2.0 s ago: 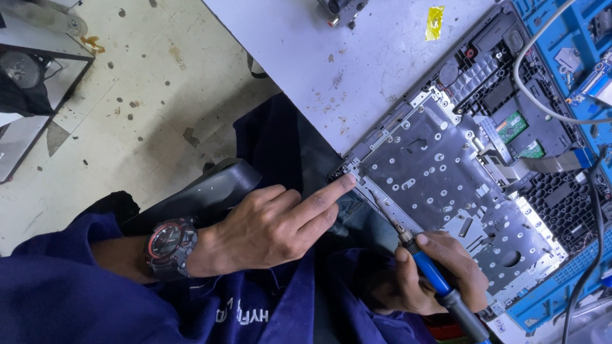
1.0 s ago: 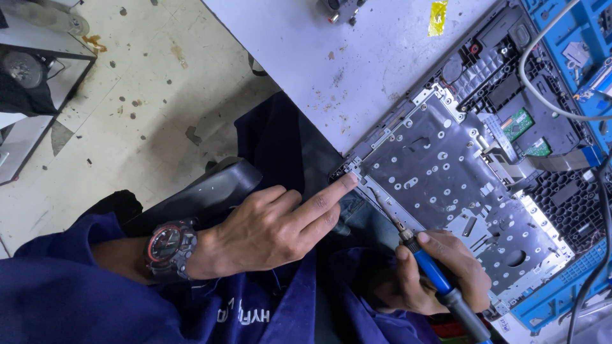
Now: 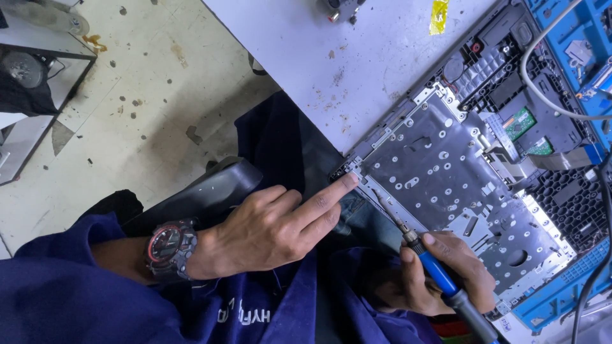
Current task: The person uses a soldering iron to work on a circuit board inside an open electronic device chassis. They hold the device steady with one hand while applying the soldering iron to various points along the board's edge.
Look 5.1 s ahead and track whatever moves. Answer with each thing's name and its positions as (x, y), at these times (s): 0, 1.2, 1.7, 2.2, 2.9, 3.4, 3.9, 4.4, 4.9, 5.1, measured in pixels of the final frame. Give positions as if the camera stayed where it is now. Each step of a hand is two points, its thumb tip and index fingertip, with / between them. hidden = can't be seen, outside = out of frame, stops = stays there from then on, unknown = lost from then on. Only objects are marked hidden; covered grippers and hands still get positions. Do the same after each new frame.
blue-handled soldering iron: (432, 268) (430, 267) (429, 266) (429, 265) (433, 265) (478, 281) (487, 287) (455, 269) (446, 257) (445, 256)
left hand: (332, 202)/(322, 206) (335, 207)/(321, 207) (335, 206)/(323, 204) (333, 205)/(322, 204) (335, 205)/(321, 206) (335, 197)/(377, 190) (357, 211)/(370, 220) (355, 209)/(339, 214) (359, 209)/(323, 214) (359, 208)/(324, 213)
right hand: (407, 246)/(431, 239) (405, 244)/(428, 238) (404, 244)/(428, 235) (404, 243)/(428, 236) (407, 245)/(430, 237) (468, 264)/(481, 257) (470, 269)/(486, 261) (429, 251)/(459, 250) (425, 243)/(441, 237) (427, 240)/(442, 235)

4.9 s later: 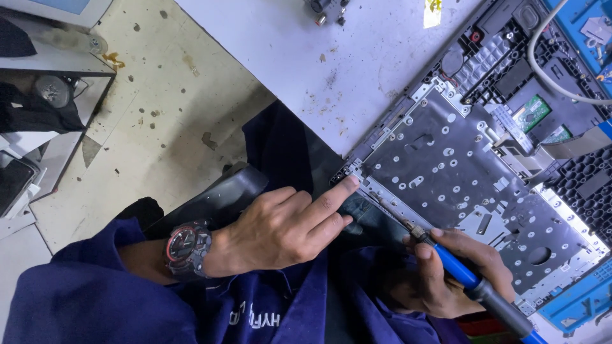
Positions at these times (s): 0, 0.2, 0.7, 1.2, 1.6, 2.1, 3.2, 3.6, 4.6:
left hand: (353, 215)/(317, 221) (352, 214)/(318, 219) (351, 214)/(319, 220) (350, 213)/(317, 222) (350, 213)/(318, 220) (351, 212)/(316, 223) (351, 212)/(319, 220) (350, 213)/(317, 220) (337, 205)/(361, 188)
right hand: (425, 246)/(442, 240) (427, 243)/(444, 237) (428, 241)/(441, 232) (416, 249)/(454, 247) (424, 251)/(448, 243) (423, 243)/(437, 235) stops

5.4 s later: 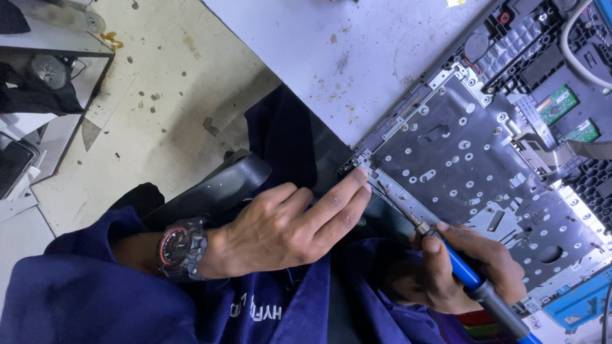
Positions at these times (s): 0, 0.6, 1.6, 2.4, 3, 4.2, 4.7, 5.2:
blue-handled soldering iron: (453, 262) (461, 263) (460, 261) (462, 264) (452, 263) (456, 262) (486, 278) (481, 287)
left hand: (343, 203)/(365, 185) (343, 204)/(364, 187) (349, 202)/(362, 186) (350, 200)/(362, 185) (350, 203)/(362, 185) (357, 204)/(360, 185) (349, 202)/(363, 188) (340, 186)/(386, 183)
right hand: (431, 241)/(445, 230) (442, 239)/(452, 235) (439, 235)/(446, 232) (443, 238)/(451, 238) (432, 241)/(446, 229) (440, 235)/(450, 230) (478, 256)/(484, 252) (471, 249)/(436, 247)

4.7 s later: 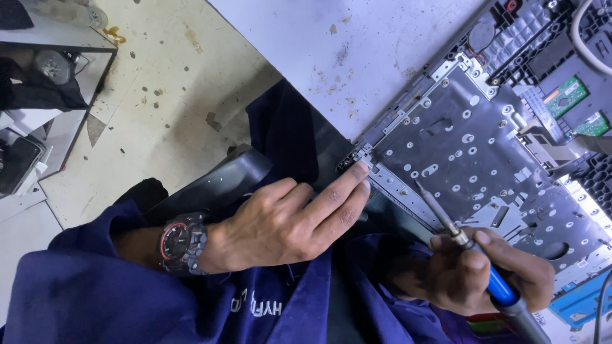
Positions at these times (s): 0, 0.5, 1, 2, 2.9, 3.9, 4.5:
blue-handled soldering iron: (488, 274) (483, 283) (503, 289) (501, 294) (545, 304) (506, 305) (472, 286)
left hand: (347, 198)/(362, 184) (339, 182)/(386, 179) (363, 186)/(386, 180) (378, 182)/(389, 177) (431, 212)/(432, 206) (435, 198)/(453, 218) (435, 198)/(426, 206)
right hand: (479, 252)/(486, 249) (473, 245)/(438, 243) (495, 264)/(502, 248) (467, 267)/(504, 272) (532, 273)/(556, 282) (479, 280)/(497, 277) (447, 257)/(467, 255)

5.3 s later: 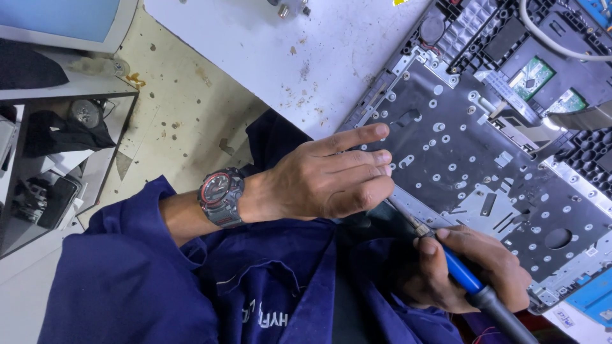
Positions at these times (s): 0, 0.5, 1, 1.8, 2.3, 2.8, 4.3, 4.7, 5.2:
blue-handled soldering iron: (453, 265) (460, 271) (474, 293) (438, 270) stops
left hand: (390, 166)/(385, 185) (391, 166)/(384, 186) (389, 174)/(382, 188) (389, 172)/(382, 188) (388, 172)/(380, 186) (385, 171)/(380, 189) (384, 170)/(376, 189) stops
right hand: (430, 242)/(450, 237) (432, 248)/(456, 246) (442, 281)/(466, 261) (405, 249)/(430, 246) stops

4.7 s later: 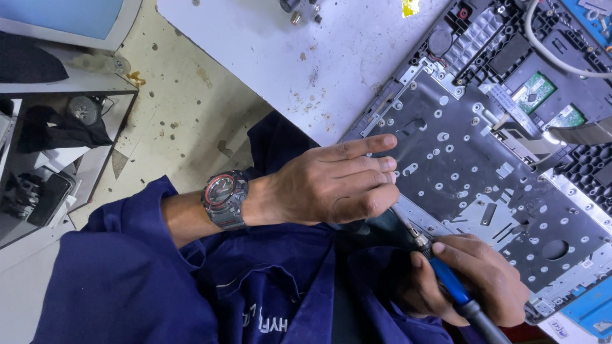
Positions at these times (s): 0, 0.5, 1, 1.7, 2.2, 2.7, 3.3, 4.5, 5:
blue-handled soldering iron: (444, 274) (443, 275) (445, 275) (445, 276) (498, 295) (507, 294) (506, 297) (507, 300) (512, 309)
left hand: (394, 174)/(389, 192) (393, 170)/(386, 193) (392, 172)/(385, 193) (394, 177)/(389, 193) (393, 187)/(381, 197) (400, 175)/(369, 196) (400, 182)/(389, 195) (396, 187)/(384, 191) (401, 199)/(379, 189)
right hand: (412, 253)/(438, 250) (411, 251)/(438, 251) (412, 254)/(441, 252) (412, 254)/(443, 256) (480, 274)/(514, 279) (487, 277)/(517, 277) (486, 275)/(517, 276) (486, 283)/(518, 281) (487, 286)/(527, 284)

